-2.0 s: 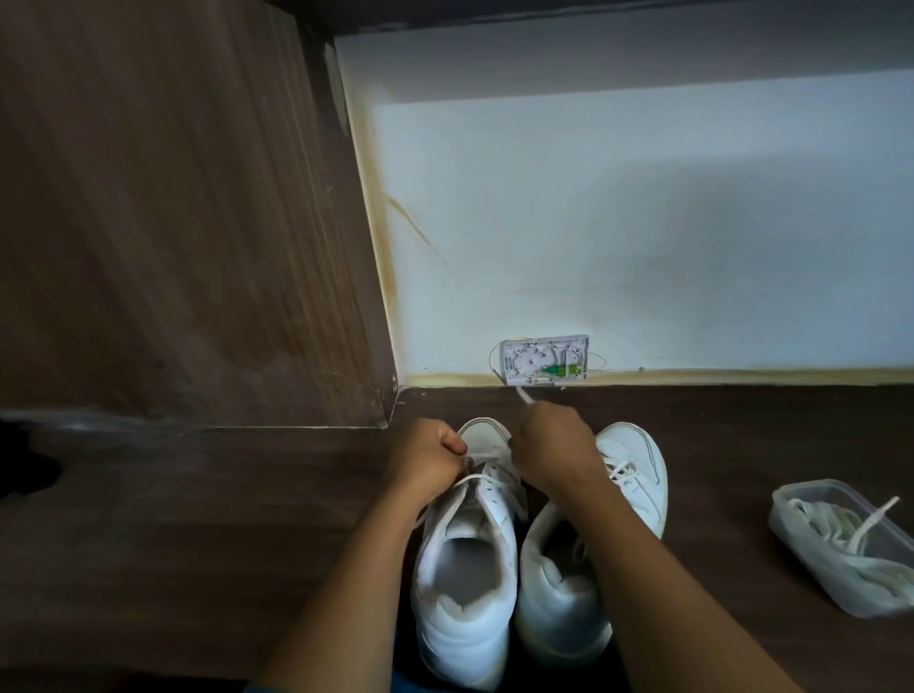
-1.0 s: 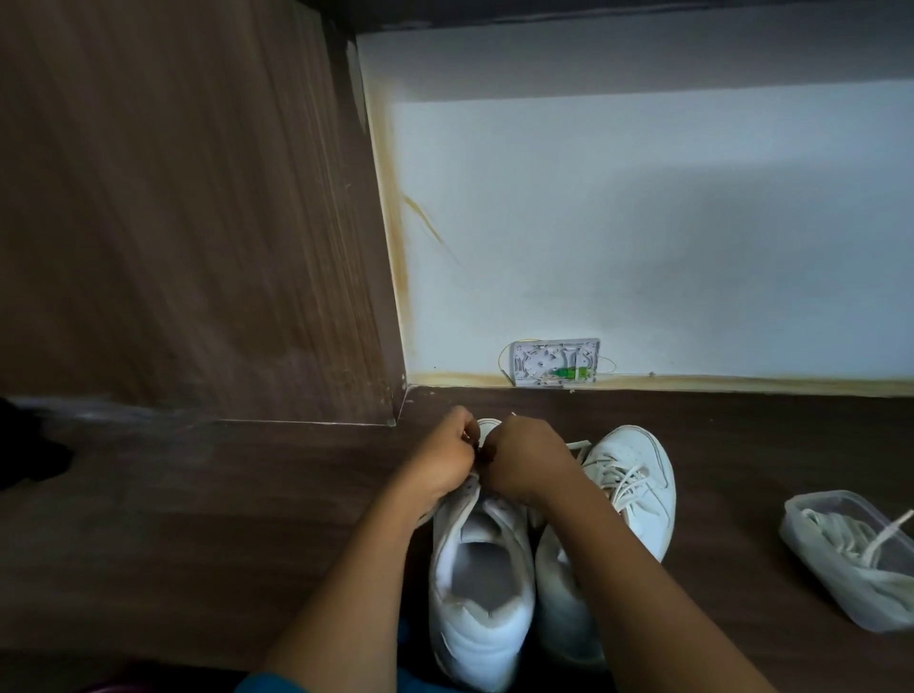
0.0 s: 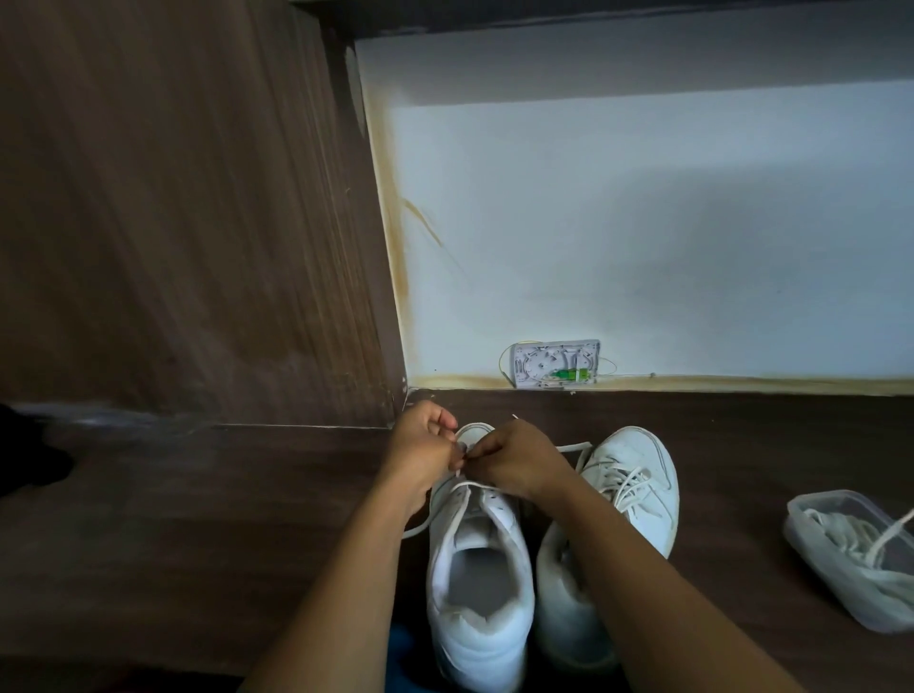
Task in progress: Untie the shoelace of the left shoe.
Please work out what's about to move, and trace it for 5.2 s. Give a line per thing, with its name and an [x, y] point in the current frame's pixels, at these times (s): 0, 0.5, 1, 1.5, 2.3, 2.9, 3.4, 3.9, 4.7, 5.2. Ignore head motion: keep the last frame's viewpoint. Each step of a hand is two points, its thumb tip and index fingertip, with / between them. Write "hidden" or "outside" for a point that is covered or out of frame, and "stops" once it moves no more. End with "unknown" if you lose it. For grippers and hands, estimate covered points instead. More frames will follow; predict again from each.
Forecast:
white sneaker: [480, 569] [471, 573] [470, 572] [465, 573] [464, 567] [463, 571] [463, 570] [462, 572] [471, 566] [475, 568]
white shoelace: [466, 474] [456, 478] [451, 442] [448, 428] [446, 442] [449, 442] [459, 444] [481, 433] [481, 460] [469, 463]
left hand: [446, 454]/[455, 430] [448, 493]/[458, 480] [452, 433]/[462, 436] [453, 433]/[451, 425] [452, 471]/[465, 452] [452, 440]/[463, 431] [444, 480]/[472, 467] [461, 418]/[473, 427] [478, 473]/[477, 476] [458, 467]/[469, 458]
right hand: [465, 467]/[457, 467] [457, 459]/[451, 467] [445, 456]/[467, 464] [451, 468]/[458, 468] [462, 414]/[462, 426] [471, 463]/[466, 468] [470, 454]/[469, 463] [458, 469]/[460, 462] [495, 461]/[488, 463] [479, 460]/[471, 462]

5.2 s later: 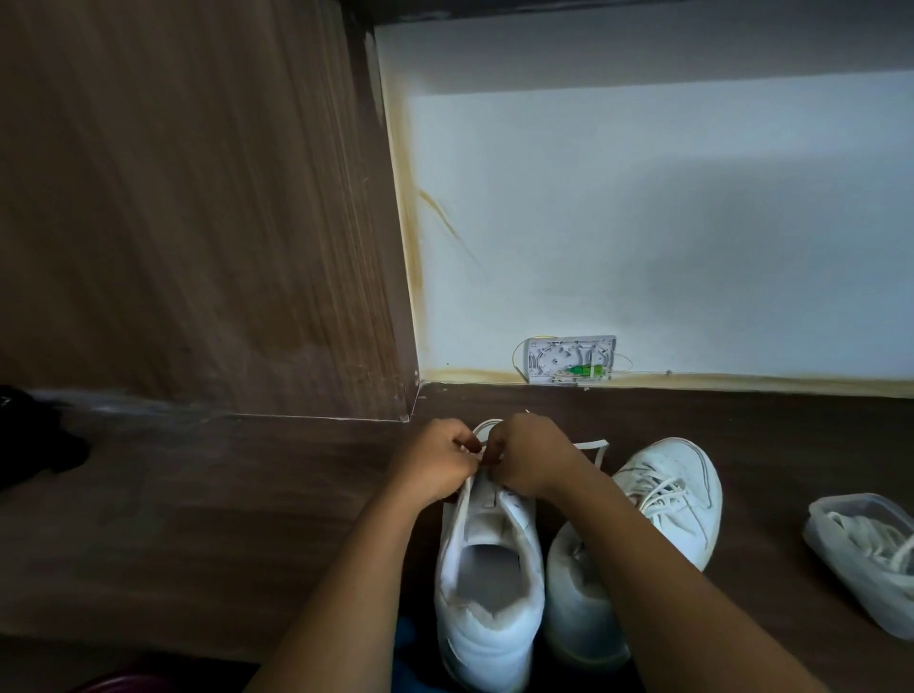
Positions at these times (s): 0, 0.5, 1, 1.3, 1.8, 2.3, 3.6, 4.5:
white shoelace: [483, 457] [480, 455] [492, 447] [492, 436] [486, 416] [498, 417] [504, 403] [502, 415]
left hand: [472, 462]/[483, 453] [462, 460]/[471, 450] [475, 452]/[497, 446] [489, 441]/[498, 430] [494, 418]/[498, 408] [480, 425]/[493, 421] [509, 388]/[519, 386] [495, 413]/[507, 412]
right hand: [493, 455]/[485, 457] [501, 444]/[499, 431] [495, 455]/[504, 449] [483, 446]/[495, 458] [502, 447]/[491, 446] [501, 417]/[495, 425] [470, 428]/[473, 435] [476, 449]/[486, 451]

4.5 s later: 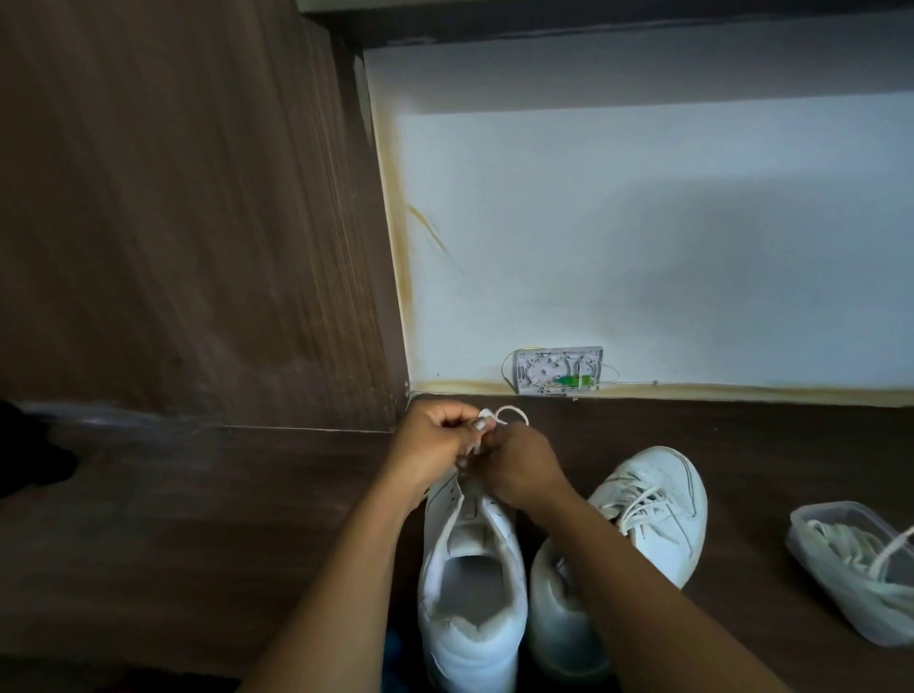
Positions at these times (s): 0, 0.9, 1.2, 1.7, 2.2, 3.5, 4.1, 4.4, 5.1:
white shoelace: [488, 426] [483, 434] [468, 422] [487, 451] [465, 446] [466, 420] [465, 433] [481, 420] [483, 423]
left hand: [481, 424]/[493, 422] [468, 457]/[474, 464] [453, 431]/[439, 414] [463, 468]/[480, 464] [432, 451]/[451, 452] [463, 467]/[480, 437] [462, 422]/[471, 420] [491, 481]/[506, 465] [488, 476]/[507, 457]
right hand: [463, 459]/[474, 462] [469, 417]/[453, 409] [511, 441]/[492, 426] [484, 482]/[488, 454] [500, 468]/[486, 462] [469, 426]/[474, 437] [498, 452]/[487, 460] [476, 405]/[474, 417] [483, 412]/[480, 420]

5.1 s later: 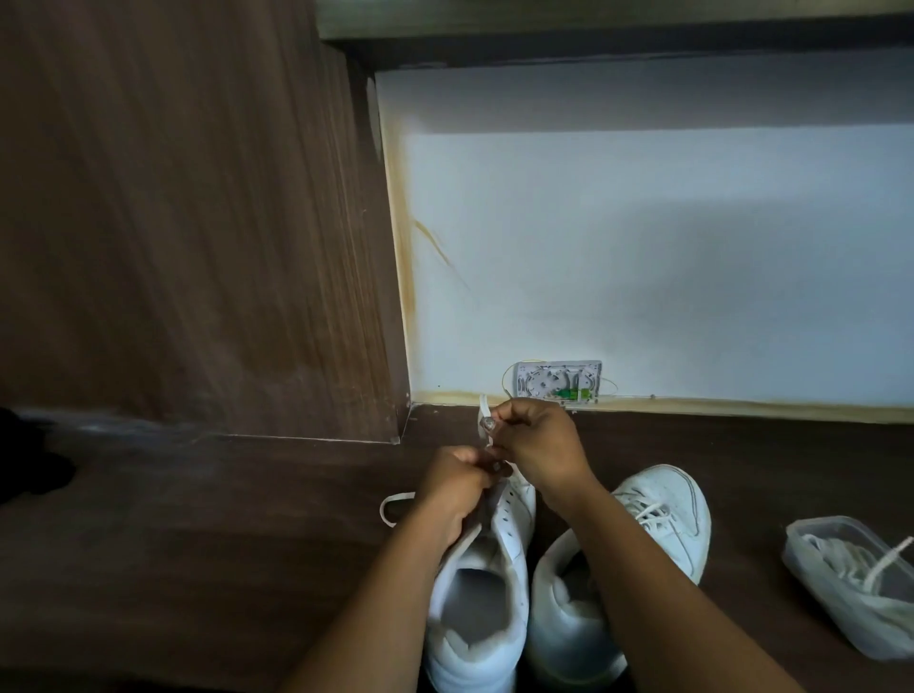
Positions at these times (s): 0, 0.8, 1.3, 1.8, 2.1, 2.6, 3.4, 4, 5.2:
white shoelace: [487, 436] [468, 451] [454, 448] [457, 447] [442, 432] [498, 431] [424, 429] [405, 440] [355, 466]
left hand: [490, 488]/[510, 469] [469, 461]/[469, 463] [459, 405]/[461, 412] [458, 378]/[453, 414] [384, 368]/[393, 384] [459, 390]/[483, 425] [401, 369]/[419, 395] [383, 373]/[401, 400] [334, 400]/[345, 431]
right hand: [487, 425]/[485, 433] [494, 472]/[500, 465] [496, 480]/[491, 469] [448, 449]/[439, 451] [469, 446]/[466, 466] [518, 383]/[532, 402] [458, 425]/[460, 456] [433, 436]/[430, 438] [359, 461]/[369, 481]

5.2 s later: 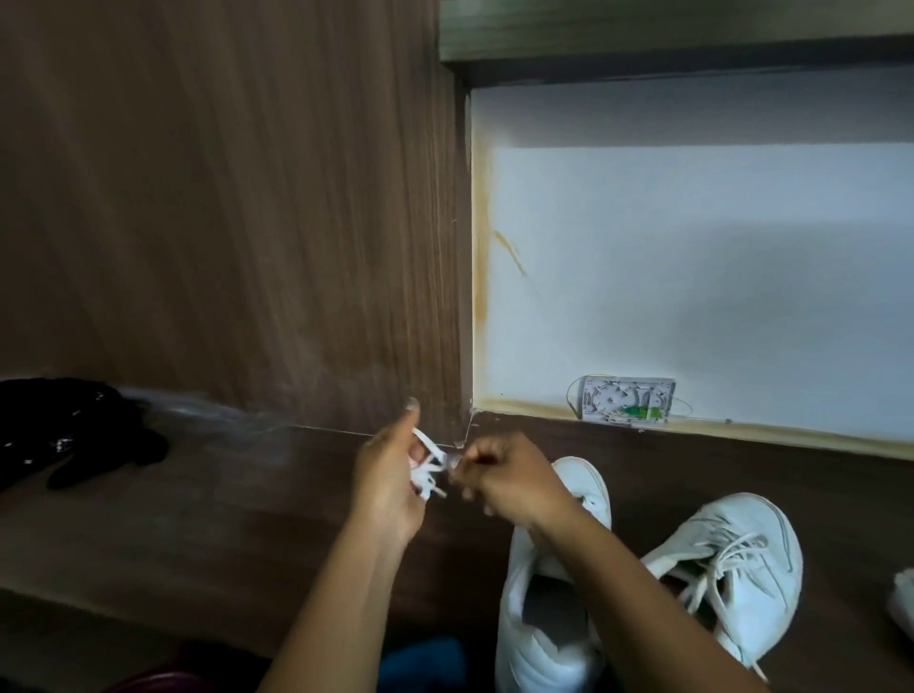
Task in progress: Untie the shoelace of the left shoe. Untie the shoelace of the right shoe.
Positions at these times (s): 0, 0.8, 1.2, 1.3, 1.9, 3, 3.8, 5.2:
white sneaker: [551, 589] [551, 589] [553, 600] [555, 599] [569, 534] stops
white sneaker: [714, 586] [714, 586] [714, 586] [721, 628] [804, 657] [786, 653] [771, 648] [735, 634]
white shoelace: [428, 466] [415, 583] [399, 558] stops
white shoelace: [725, 557] [725, 557] [725, 557] [725, 557] [713, 596] [758, 528] [718, 550] [705, 516]
left hand: [419, 400]/[429, 431] [447, 522]/[430, 505] [545, 584]/[566, 496] [534, 561]/[573, 489] [713, 559]/[706, 539] [716, 578]/[716, 550] [688, 544]/[717, 543] [685, 529]/[702, 504]
right hand: [442, 461]/[454, 482] [479, 482]/[492, 495] [624, 513]/[637, 481] [635, 555]/[660, 546] [724, 554]/[703, 557] [800, 445]/[829, 428] [735, 515]/[745, 521] [720, 520]/[710, 512]

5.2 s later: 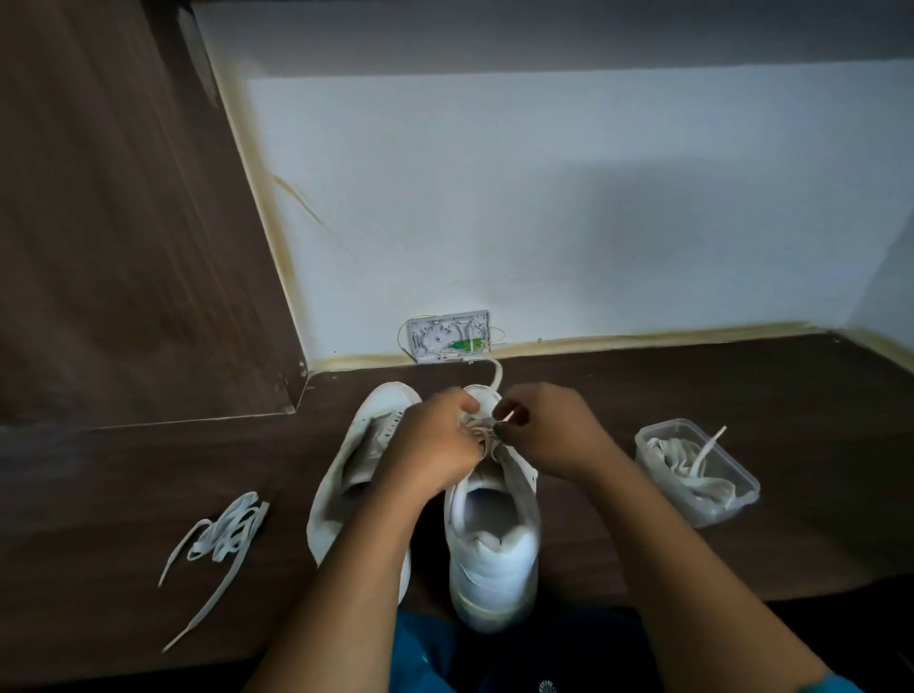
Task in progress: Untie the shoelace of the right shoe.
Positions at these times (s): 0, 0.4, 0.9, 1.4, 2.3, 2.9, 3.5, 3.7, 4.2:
white shoelace: [488, 421] [491, 432] [486, 440] [487, 436] [488, 431] [491, 439] [497, 426] [474, 420] [493, 432]
left hand: [466, 437]/[483, 412] [465, 441]/[482, 417] [461, 449]/[481, 411] [458, 422]/[445, 444] [448, 409]/[467, 405] [469, 468]/[470, 433] [453, 420]/[453, 403] [453, 378]/[439, 364] [457, 407]/[465, 416]
right hand: [493, 422]/[490, 417] [508, 447]/[512, 463] [501, 429]/[506, 451] [502, 449]/[494, 428] [516, 426]/[496, 416] [518, 455]/[520, 451] [534, 391]/[523, 374] [465, 455]/[477, 451] [518, 406]/[517, 410]

